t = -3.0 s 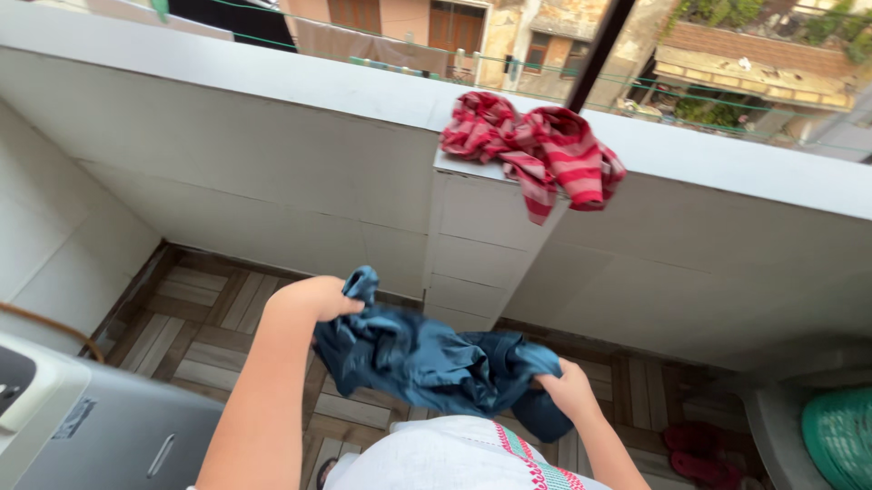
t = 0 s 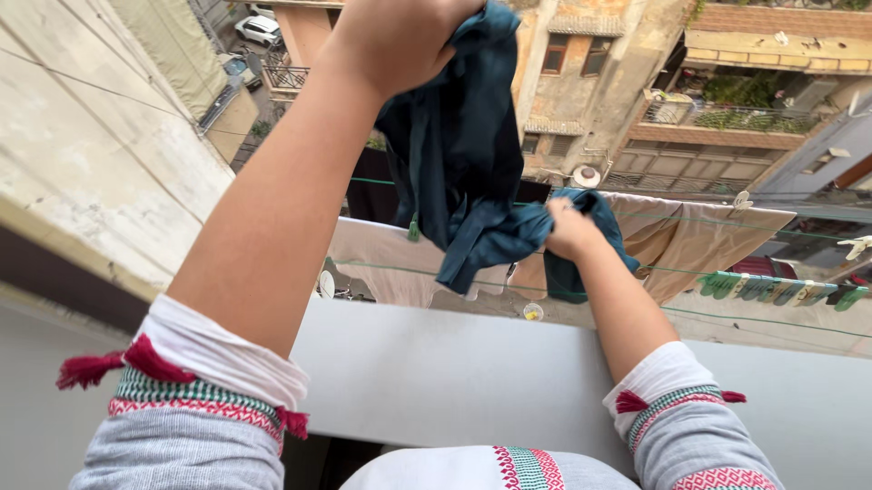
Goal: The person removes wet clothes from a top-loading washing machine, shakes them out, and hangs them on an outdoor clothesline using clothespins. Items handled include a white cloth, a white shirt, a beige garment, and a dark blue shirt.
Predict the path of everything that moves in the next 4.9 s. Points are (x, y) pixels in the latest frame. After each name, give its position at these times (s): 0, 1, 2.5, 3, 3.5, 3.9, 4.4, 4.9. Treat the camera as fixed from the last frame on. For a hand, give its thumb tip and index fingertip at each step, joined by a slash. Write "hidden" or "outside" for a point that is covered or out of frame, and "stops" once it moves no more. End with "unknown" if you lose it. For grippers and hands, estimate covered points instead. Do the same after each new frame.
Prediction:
dark blue shirt: (470, 177) (459, 209) (551, 156) (508, 146) (523, 271) (522, 249) (527, 250) (514, 249)
left hand: (449, 41)/(462, 12) (436, 92)/(433, 68) (350, 36)/(368, 37) (415, 112)/(408, 63) (421, 224)/(416, 226) (397, 199)/(395, 199) (416, 208)/(409, 190) (355, 206)/(332, 187)
right hand: (532, 234)/(545, 210) (565, 244)/(574, 232) unknown

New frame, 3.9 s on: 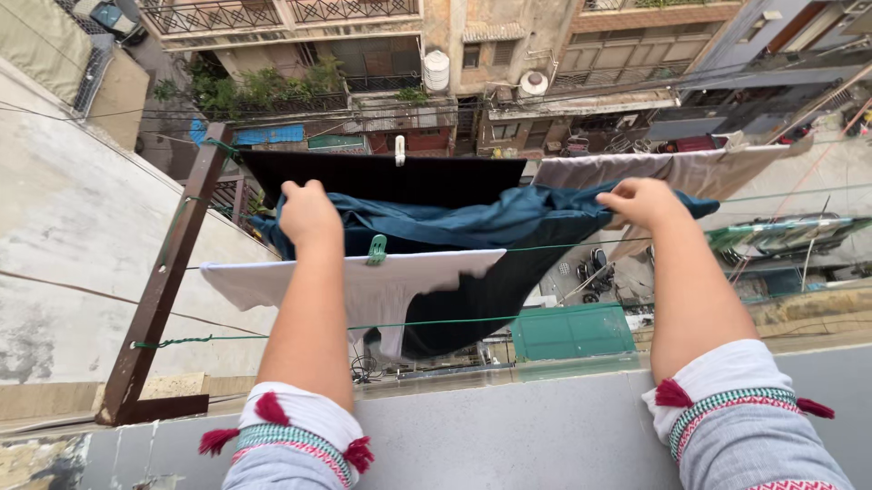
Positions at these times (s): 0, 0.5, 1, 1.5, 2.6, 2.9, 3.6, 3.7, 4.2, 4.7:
dark blue shirt: (477, 231) (483, 234) (465, 235) (453, 240) (470, 248) (490, 235) (419, 219) (415, 219) (418, 226) (387, 234)
left hand: (322, 201)/(321, 200) (345, 214)/(333, 194) (272, 221)/(237, 203) (334, 192)/(340, 182) (336, 204)/(312, 211) (371, 216)/(366, 224) (265, 172)/(248, 161) (266, 179)/(244, 171) (260, 172)/(255, 167) (224, 197)/(228, 188)
right hand: (599, 204)/(615, 199) (638, 207)/(649, 200) (675, 195)/(664, 185) (594, 198)/(611, 205) (610, 189)/(626, 192) (645, 153)/(646, 159) (575, 151)/(577, 153) (579, 147)/(583, 149) (579, 158)/(586, 162) (536, 194)/(538, 193)

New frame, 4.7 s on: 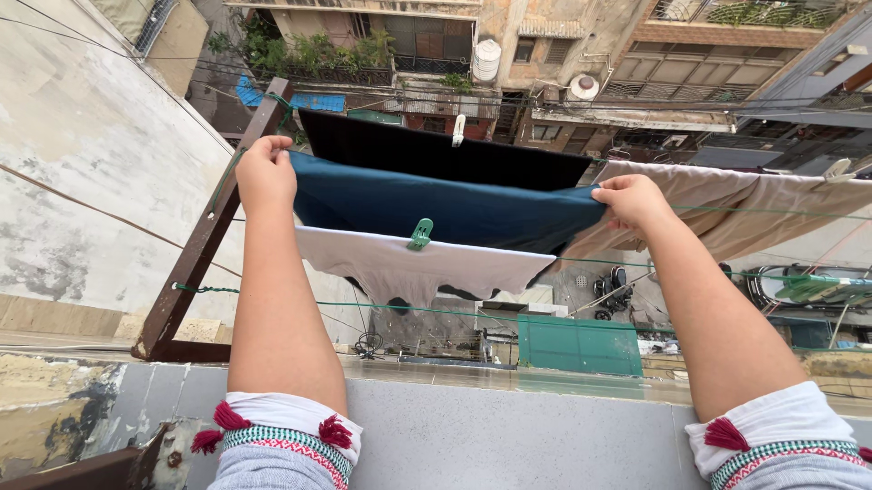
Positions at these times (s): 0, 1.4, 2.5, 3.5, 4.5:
dark blue shirt: (443, 211) (552, 253) stops
green clothespin: hidden hidden (654, 255) (616, 244) (477, 198)
left hand: (284, 152)/(289, 144) (541, 225)/(530, 220) (668, 305)/(665, 304) (654, 291)/(648, 283) (468, 269)/(473, 260)
right hand: (596, 193)/(597, 192) (740, 232)/(741, 224) (668, 261)/(654, 245) (607, 260)/(601, 236) (471, 205)/(473, 182)

